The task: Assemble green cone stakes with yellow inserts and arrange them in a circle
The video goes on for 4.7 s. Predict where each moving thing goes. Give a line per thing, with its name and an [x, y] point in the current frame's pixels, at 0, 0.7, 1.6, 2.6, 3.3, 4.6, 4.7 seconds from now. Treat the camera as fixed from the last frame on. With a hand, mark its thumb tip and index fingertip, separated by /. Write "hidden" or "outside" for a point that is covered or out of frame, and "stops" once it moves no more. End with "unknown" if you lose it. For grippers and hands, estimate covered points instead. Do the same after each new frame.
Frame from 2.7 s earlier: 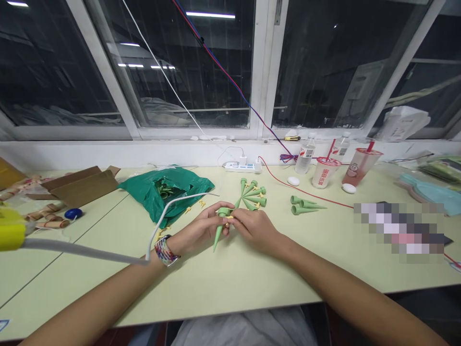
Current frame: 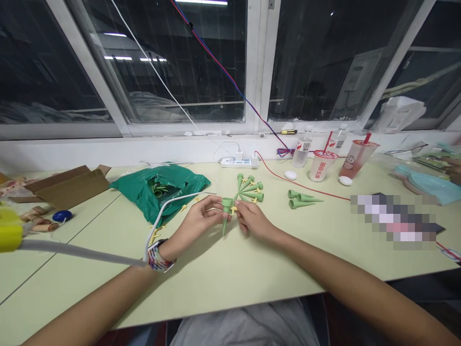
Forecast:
green cone stake: [226, 213] [226, 214] [223, 211] [224, 200] stops
green cone stake: [300, 204] [300, 204] [300, 204] [300, 204] [300, 204] [255, 212] [250, 213]
small yellow insert: [234, 210] [233, 208] [223, 221] hidden hidden hidden hidden
left hand: [231, 216]/[225, 204] [227, 212]/[224, 198] [224, 209]/[226, 205] [216, 207]/[224, 203] [216, 202]/[222, 198] [218, 207]/[218, 181] [222, 211]/[226, 186]
right hand: [234, 200]/[241, 216] [229, 209]/[235, 215] [228, 224]/[229, 226] [224, 240]/[230, 246] [224, 242]/[230, 246] [267, 195]/[275, 193] [239, 196]/[254, 195]

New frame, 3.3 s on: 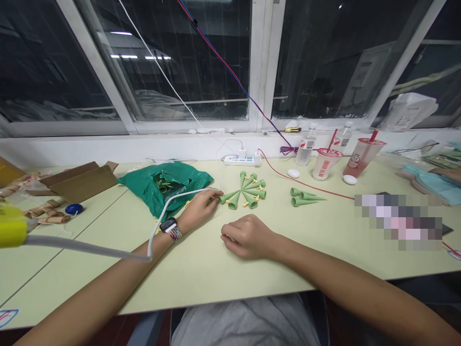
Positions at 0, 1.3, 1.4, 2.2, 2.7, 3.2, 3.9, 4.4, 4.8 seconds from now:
green cone stake: [302, 202] [257, 208] [252, 209] [173, 170] [176, 172] [189, 192] [200, 200] [207, 211] [207, 212]
left hand: [219, 199]/[224, 195] [221, 203]/[221, 178] [224, 208]/[229, 183] [179, 173]/[177, 154] [181, 172]/[184, 159] [193, 180]/[204, 178] [206, 183]/[219, 187] [217, 192]/[217, 204] [217, 193]/[212, 205]
right hand: [226, 237]/[232, 242] [269, 192]/[278, 191] [242, 193]/[256, 192] [184, 236]/[177, 228] [173, 239]/[166, 234] [181, 239]/[178, 240] [214, 220]/[218, 211] [218, 211]/[219, 210] [218, 213]/[219, 213]

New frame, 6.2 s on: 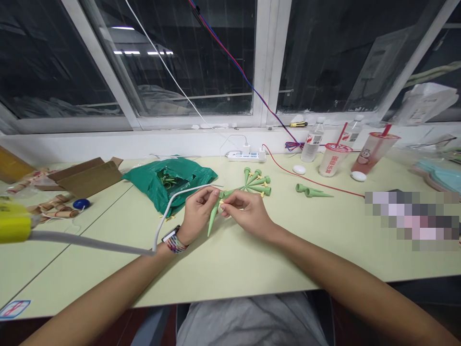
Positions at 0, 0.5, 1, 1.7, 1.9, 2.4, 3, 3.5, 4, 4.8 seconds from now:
green cone stake: [214, 211] [214, 213] [212, 197] [187, 178] [190, 180] [216, 193] [230, 208] [230, 210] [228, 217] [227, 211]
small yellow insert: [221, 204] [221, 206] [222, 190] [194, 172] [197, 174] [223, 188] hidden hidden hidden hidden
small yellow insert: hidden hidden hidden hidden hidden [235, 198] [238, 202] [238, 205] [235, 212] [236, 205]
left hand: [220, 190]/[220, 198] [221, 191]/[221, 195] [218, 182]/[218, 181] [186, 162]/[190, 164] [189, 164]/[193, 166] [220, 186]/[220, 178] [237, 205]/[232, 195] [237, 205]/[230, 194] [237, 208]/[234, 201] [237, 206]/[230, 195]
right hand: [219, 205]/[226, 207] [220, 204]/[227, 204] [221, 202]/[222, 192] [200, 212]/[203, 204] [212, 219]/[207, 217] [236, 204]/[235, 202] [244, 204]/[239, 202] [243, 205]/[239, 199] [244, 214]/[242, 217] [238, 209]/[241, 207]

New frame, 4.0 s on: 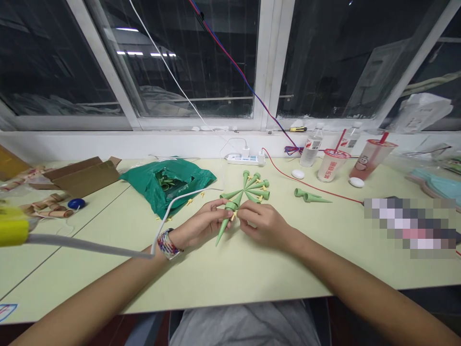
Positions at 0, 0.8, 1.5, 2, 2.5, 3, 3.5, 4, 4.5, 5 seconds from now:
green cone stake: [226, 220] [225, 214] [226, 214] [228, 220] [228, 217] [228, 210] [228, 209] [228, 210] [229, 203] [230, 208]
small yellow insert: [234, 215] [235, 208] [236, 210] [237, 216] [237, 211] [237, 210] [238, 211] [238, 208] [237, 205] [237, 202]
left hand: [235, 211]/[233, 205] [236, 209]/[229, 198] [236, 211]/[232, 200] [238, 212]/[237, 204] [237, 211]/[235, 199] [237, 211]/[231, 190] [234, 213]/[234, 196] [238, 210]/[234, 197] [236, 208]/[234, 194] [234, 206]/[232, 201]
right hand: [243, 217]/[241, 221] [237, 212]/[240, 210] [239, 208]/[242, 217] [240, 219]/[244, 224] [237, 212]/[243, 221] [238, 206]/[245, 219] [237, 206]/[244, 219] [238, 208]/[243, 221] [237, 200]/[241, 214] [235, 207]/[239, 208]

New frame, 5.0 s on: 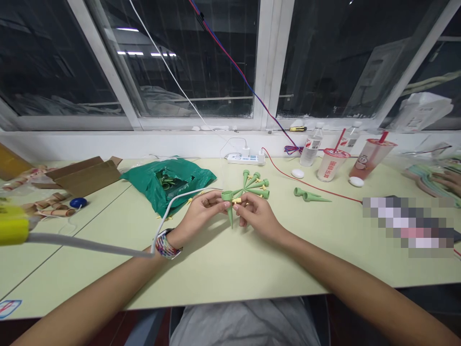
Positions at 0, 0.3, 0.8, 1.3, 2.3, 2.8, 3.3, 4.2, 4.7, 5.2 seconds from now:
green cone stake: [230, 208] [232, 210] [235, 209] [219, 192] [225, 182] [229, 188] [232, 188] [236, 188] stops
small yellow insert: [237, 201] [239, 204] [242, 207] [226, 194] hidden hidden hidden hidden hidden hidden
left hand: [233, 205]/[232, 200] [234, 210]/[230, 208] [239, 215]/[231, 210] [227, 198]/[225, 188] [223, 185]/[223, 183] [227, 187]/[225, 187] [226, 186]/[227, 188] [240, 200]/[244, 191] [241, 203]/[244, 192] [238, 201]/[243, 192]
right hand: [234, 206]/[239, 207] [234, 209]/[240, 205] [236, 209]/[243, 210] [239, 206]/[238, 207] [255, 195]/[251, 192] [250, 203]/[247, 199] [251, 202]/[249, 200] [256, 194]/[254, 194] [263, 195]/[258, 192] [265, 196]/[258, 194]

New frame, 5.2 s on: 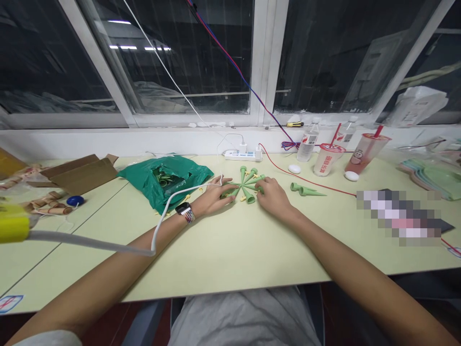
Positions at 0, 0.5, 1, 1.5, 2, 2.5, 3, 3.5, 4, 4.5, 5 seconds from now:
right hand: [261, 191]/[255, 190] [263, 191]/[255, 190] [263, 191]/[255, 190] [261, 190]/[254, 190] [261, 191]/[255, 190] [257, 190]/[253, 189] [247, 199]/[246, 193] stops

